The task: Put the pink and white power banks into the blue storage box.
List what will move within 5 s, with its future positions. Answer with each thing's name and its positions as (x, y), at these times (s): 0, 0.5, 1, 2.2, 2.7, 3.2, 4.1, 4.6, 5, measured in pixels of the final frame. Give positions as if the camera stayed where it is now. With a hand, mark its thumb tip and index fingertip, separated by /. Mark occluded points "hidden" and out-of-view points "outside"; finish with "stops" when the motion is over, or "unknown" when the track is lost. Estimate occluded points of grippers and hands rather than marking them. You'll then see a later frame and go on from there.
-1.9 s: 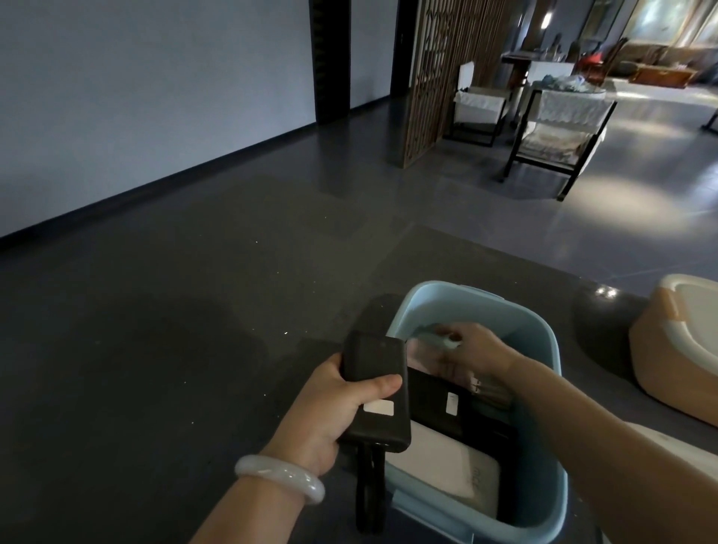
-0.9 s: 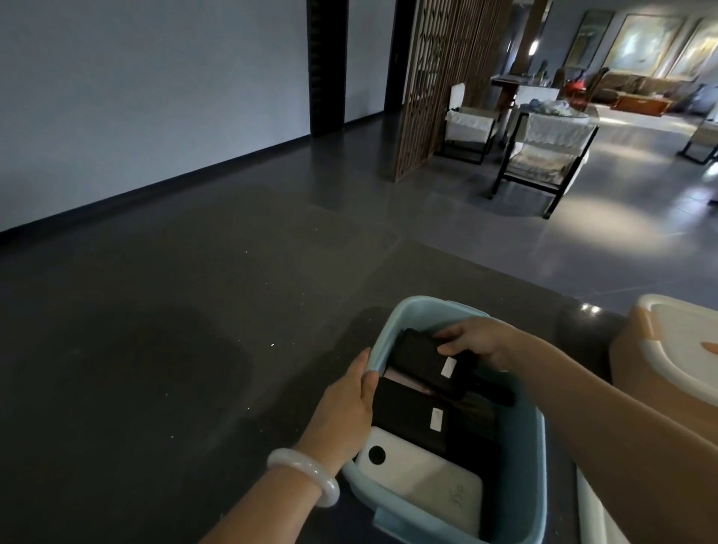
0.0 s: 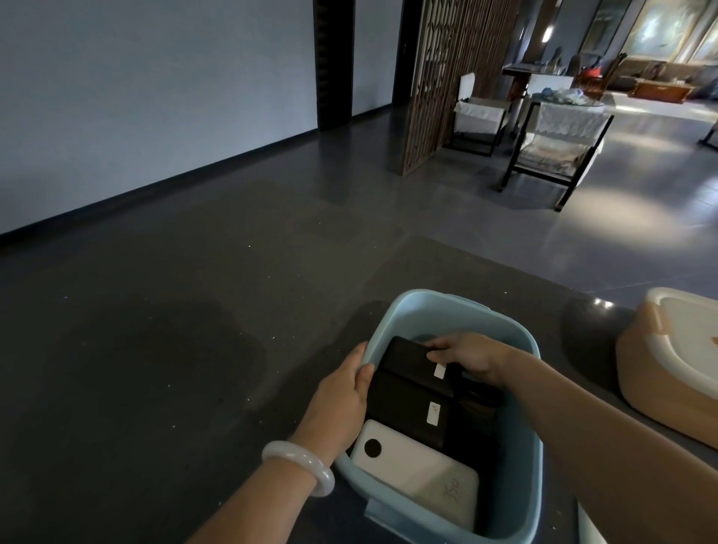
pink power bank: hidden hidden hidden hidden hidden hidden outside outside (278, 431)
white power bank: hidden hidden hidden hidden outside outside outside (166, 364) (435, 311)
left hand: (372, 359)/(370, 334) (375, 359)/(376, 341) (245, 399)/(220, 371) unknown
right hand: (431, 359)/(418, 353) (428, 344)/(422, 337) (260, 380)/(261, 334) outside unknown

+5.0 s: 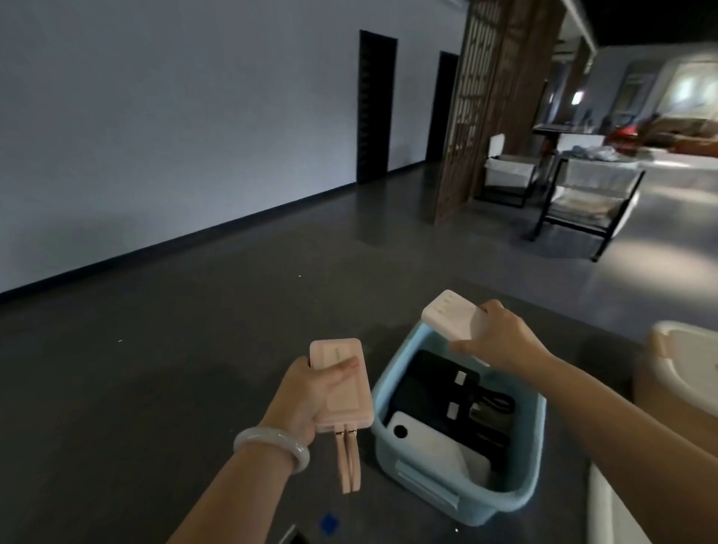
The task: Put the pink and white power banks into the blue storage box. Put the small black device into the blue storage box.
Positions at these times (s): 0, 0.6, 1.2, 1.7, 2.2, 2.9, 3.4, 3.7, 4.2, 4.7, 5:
pink power bank: (341, 384) (378, 364) (379, 361) (380, 363) (380, 365) (460, 370) (438, 388) (439, 389) (444, 391) hidden hidden
white power bank: (458, 319) (446, 370) (440, 404) (432, 433) (432, 436) (431, 437) (431, 437) (431, 437) (431, 437) hidden hidden
left hand: (360, 365)/(347, 368) (399, 349)/(387, 354) (399, 348)/(387, 352) (400, 347)/(389, 353) (401, 350)/(386, 353) (403, 349)/(410, 363) (404, 352)/(409, 358) (404, 352)/(407, 354) (398, 356)/(402, 364) (194, 428)/(165, 395) outside
right hand: (448, 344)/(480, 311) (438, 393)/(461, 354) (436, 419)/(438, 376) (435, 445)/(429, 410) (433, 436)/(426, 398) (462, 364)/(458, 355) (438, 375)/(430, 368) (441, 376)/(432, 368) (433, 347)/(430, 334) (221, 406)/(213, 371) (49, 494)/(43, 445)

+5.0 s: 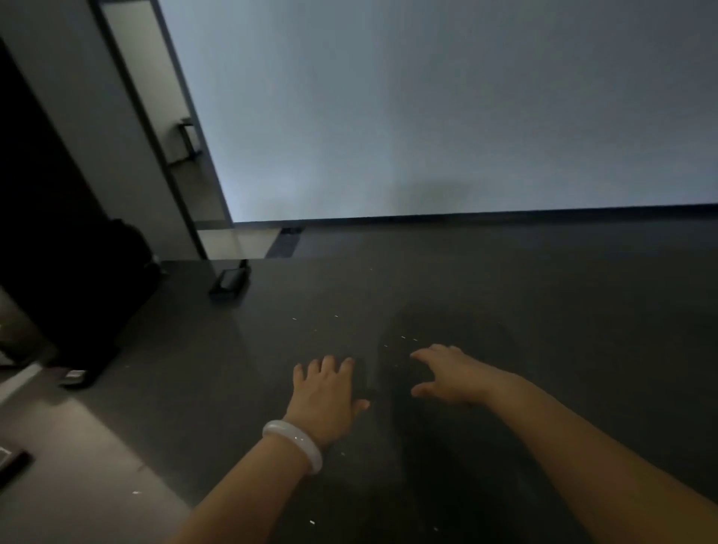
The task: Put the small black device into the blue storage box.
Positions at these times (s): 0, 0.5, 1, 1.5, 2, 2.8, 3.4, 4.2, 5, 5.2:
compact black power bank with strap: (230, 283) (230, 283) (227, 284) (230, 298) (236, 342) (228, 352) (224, 359) (554, 399) outside outside
small black device with sticker: (83, 372) (83, 372) (83, 372) (83, 372) (83, 372) (84, 362) (136, 389) (417, 415) outside outside
left hand: (368, 395)/(351, 350) (192, 366)/(173, 343) (204, 352)/(175, 335) (201, 356)/(171, 338) (203, 355)/(172, 339) (85, 363)/(48, 366) (137, 388)/(115, 384) (428, 431)/(432, 402) outside outside
right hand: (409, 389)/(410, 348) (232, 354)/(243, 324) (230, 295)/(201, 276) (221, 302)/(211, 281) (204, 345)/(234, 319) (189, 358)/(228, 337) (189, 370)/(226, 346) (512, 413)/(589, 394) outside outside

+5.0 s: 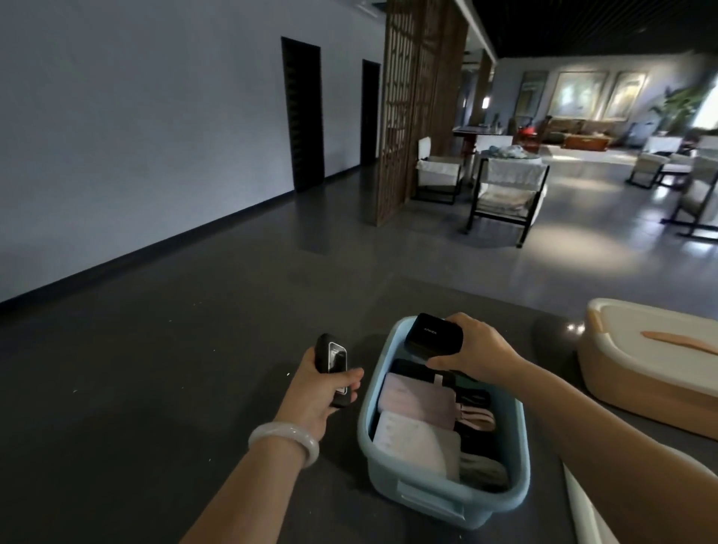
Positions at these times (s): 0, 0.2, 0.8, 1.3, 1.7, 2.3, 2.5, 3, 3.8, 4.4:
compact black power bank with strap: (436, 338) (432, 334) (417, 353) (418, 355) (419, 354) (423, 348) stops
small black device with sticker: (333, 368) (349, 351) (360, 354) (361, 356) (354, 351) (417, 329) (430, 320) (422, 338) (414, 347) (417, 342)
left hand: (364, 377)/(343, 349) (377, 371)/(358, 335) (382, 374)/(368, 336) (385, 373)/(368, 340) (375, 352)/(362, 334) (413, 288)/(434, 326) (392, 293)/(394, 311) (395, 327)/(411, 351) (391, 336)/(400, 348) (393, 331)/(396, 359)
right hand: (426, 362)/(441, 326) (429, 359)/(440, 326) (424, 371)/(420, 346) (426, 374)/(420, 347) (425, 369)/(420, 344) (435, 314)/(427, 321) (451, 307)/(444, 306) (429, 331)/(426, 325) (422, 345)/(416, 336) (423, 340)/(421, 331)

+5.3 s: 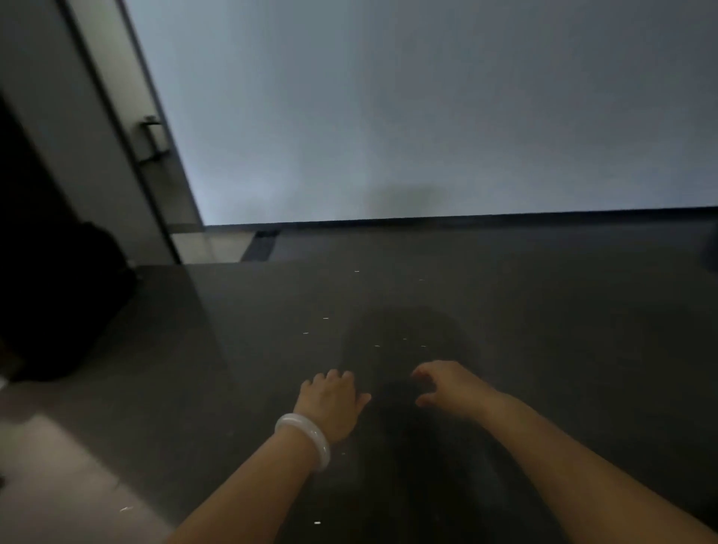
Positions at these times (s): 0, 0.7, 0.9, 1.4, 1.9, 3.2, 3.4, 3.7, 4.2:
small black device with silver outline: hidden outside outside outside outside outside outside (11, 452) (156, 409)
slim black device with silver outline: hidden outside outside outside outside (106, 406) (103, 405) (108, 410) (232, 389)
left hand: (367, 391)/(347, 384) (88, 436)/(65, 438) (10, 478)/outside outside (21, 478)/outside (2, 455)/outside (12, 452)/outside (43, 452)/outside (188, 412)/(174, 395)
right hand: (415, 401)/(410, 372) (134, 417)/(126, 395) (75, 448)/(66, 429) outside outside (91, 430)/(123, 386) (82, 421)/(121, 381) (91, 432)/(121, 391) (208, 406)/(235, 383)

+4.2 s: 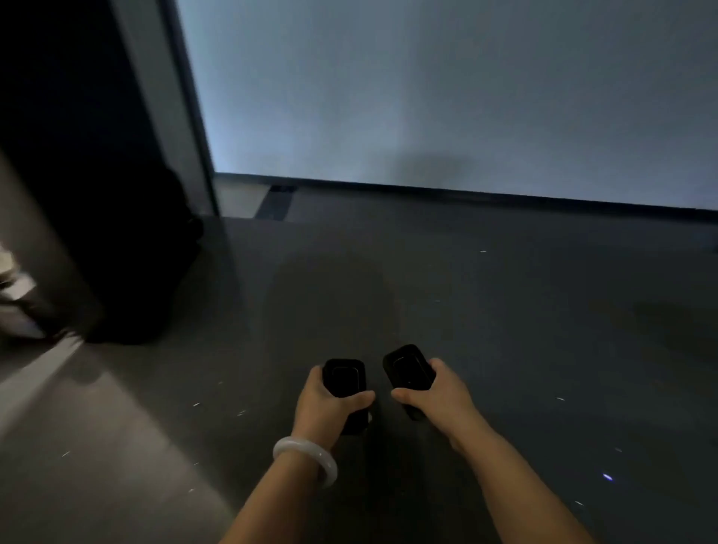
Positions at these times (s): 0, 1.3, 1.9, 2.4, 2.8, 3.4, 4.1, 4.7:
small black device with silver outline: (346, 391) outside outside outside outside outside outside outside
slim black device with silver outline: (411, 376) outside outside outside outside outside outside outside
left hand: (375, 398)/(346, 373) outside outside outside outside outside outside outside
right hand: (392, 393)/(411, 370) outside outside outside outside outside outside outside

